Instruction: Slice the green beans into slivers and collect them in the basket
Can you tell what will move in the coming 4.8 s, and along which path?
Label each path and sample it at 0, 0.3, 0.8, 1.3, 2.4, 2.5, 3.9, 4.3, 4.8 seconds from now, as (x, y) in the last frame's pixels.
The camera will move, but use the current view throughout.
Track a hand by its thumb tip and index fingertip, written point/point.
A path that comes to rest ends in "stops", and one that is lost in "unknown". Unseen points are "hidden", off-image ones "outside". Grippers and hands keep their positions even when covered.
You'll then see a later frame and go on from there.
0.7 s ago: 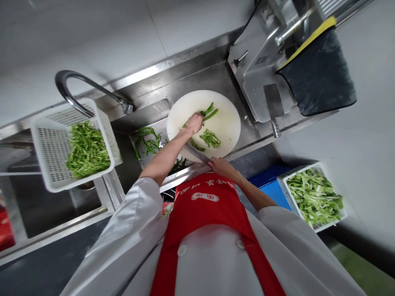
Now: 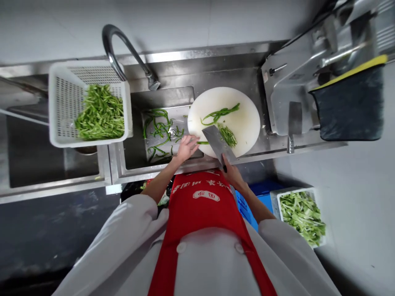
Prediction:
steel cleaver: (219, 146) (210, 147) (213, 145) (219, 143) (215, 143) (211, 138) (206, 134) (207, 137) (208, 132)
long green bean: (204, 143) (195, 143) (195, 143) (207, 143) (199, 136) (199, 135) (204, 137) stops
left hand: (197, 145)/(199, 140) (174, 146)/(176, 145) (177, 149)/(180, 147) (204, 148)/(207, 144) (210, 145)/(213, 144) (210, 146)/(213, 144) (202, 138)/(204, 138) stops
right hand: (223, 170)/(225, 154) (214, 170)/(215, 156) (217, 170)/(218, 156) (229, 169)/(228, 153) (228, 155)/(230, 156) (225, 154)/(228, 154) (218, 146)/(220, 148) (221, 150)/(222, 151) (220, 145)/(222, 146)

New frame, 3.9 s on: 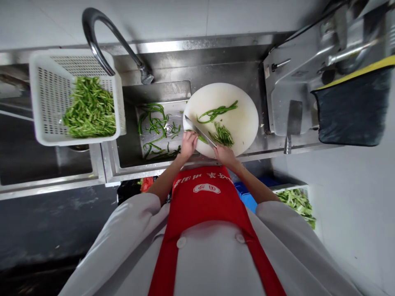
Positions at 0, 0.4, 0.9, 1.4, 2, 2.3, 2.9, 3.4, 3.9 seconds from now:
steel cleaver: (202, 134) (203, 137) (204, 132) (212, 137) (211, 140) (212, 135) (206, 147) (224, 141) (211, 144)
long green bean: hidden hidden hidden hidden hidden hidden (223, 112) (218, 133) (182, 150)
left hand: (199, 139)/(200, 137) (200, 138)/(202, 137) (199, 138)/(202, 137) (198, 136)/(201, 136) (206, 142)/(207, 143) (202, 138)/(203, 139) (217, 110)/(215, 110) (192, 134)/(192, 130) (183, 155)/(182, 150)
right hand: (215, 147)/(217, 149) (217, 152)/(219, 152) (216, 146)/(219, 147) (224, 149)/(226, 151) (220, 156)/(222, 157) (221, 151)/(222, 153) (217, 160)/(219, 160) (233, 157)/(233, 155) (218, 168)/(218, 153)

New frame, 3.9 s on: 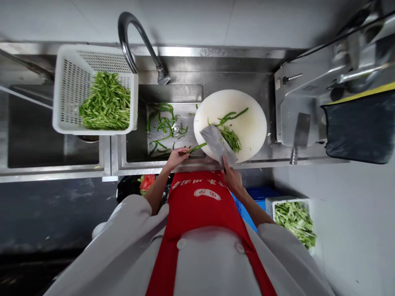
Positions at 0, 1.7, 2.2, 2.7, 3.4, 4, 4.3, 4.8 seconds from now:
steel cleaver: (219, 146) (214, 150) (222, 148) (226, 155) (219, 149) (215, 144) (212, 141) (214, 139)
long green bean: (198, 148) (200, 138) (200, 138) (201, 148) (208, 144) (208, 143) (210, 143) (215, 141)
right hand: (224, 172)/(226, 156) (224, 176)/(224, 161) (226, 172)/(229, 160) (231, 180)/(229, 169) (230, 167)/(231, 168) (224, 160)/(225, 162) (222, 158)/(223, 159) (223, 156)/(225, 158)

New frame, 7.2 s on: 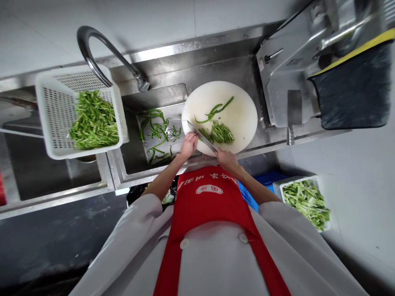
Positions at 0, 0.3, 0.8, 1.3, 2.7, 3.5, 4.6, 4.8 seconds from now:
steel cleaver: (203, 138) (204, 136) (210, 135) (207, 138) (212, 144) (207, 141) (213, 139) (214, 138)
long thin green bean: (225, 105) (225, 105) (225, 105) (225, 105) (193, 135) (188, 134) (197, 132) (196, 127)
left hand: (198, 139)/(200, 139) (198, 139)/(200, 138) (200, 138)/(202, 136) (199, 136)/(202, 136) (187, 136)/(190, 135) (178, 140)/(181, 136) (197, 136)/(199, 135) (202, 140)/(205, 138)
right hand: (215, 152)/(217, 153) (217, 149)/(219, 150) (222, 149)/(225, 149) (219, 152)/(221, 153) (218, 164)/(221, 151) (210, 161)/(214, 150) unknown

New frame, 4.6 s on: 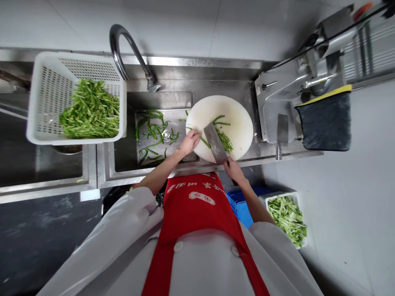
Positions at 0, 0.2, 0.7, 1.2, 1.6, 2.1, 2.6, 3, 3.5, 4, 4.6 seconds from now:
steel cleaver: (215, 145) (216, 144) (213, 145) (212, 142) (215, 138) (211, 138) (208, 132) (206, 133) (205, 133) (213, 135) (209, 133)

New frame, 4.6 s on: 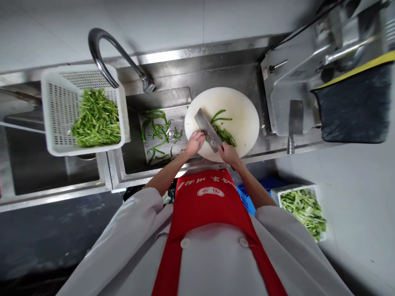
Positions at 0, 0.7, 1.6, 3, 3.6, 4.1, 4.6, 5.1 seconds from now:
steel cleaver: (209, 132) (211, 134) (213, 143) (218, 138) (207, 135) (208, 135) (207, 135) (205, 136)
curved green bean: (217, 113) (217, 113) (217, 113) (205, 140) (206, 137) (206, 138) (202, 137) (198, 134)
left hand: (205, 138)/(207, 138) (207, 120)/(208, 120) (189, 140)/(191, 137) (201, 137)/(203, 136) (204, 137)/(205, 137) (204, 139)/(206, 138) (199, 136)/(200, 136) (179, 145)/(180, 145)
right hand: (219, 147)/(221, 148) (217, 148)/(219, 148) (218, 167)/(220, 151) (226, 157)/(225, 156) (218, 150)/(220, 150) (222, 151)/(224, 152) (220, 150)/(222, 151) (218, 152)/(220, 153)

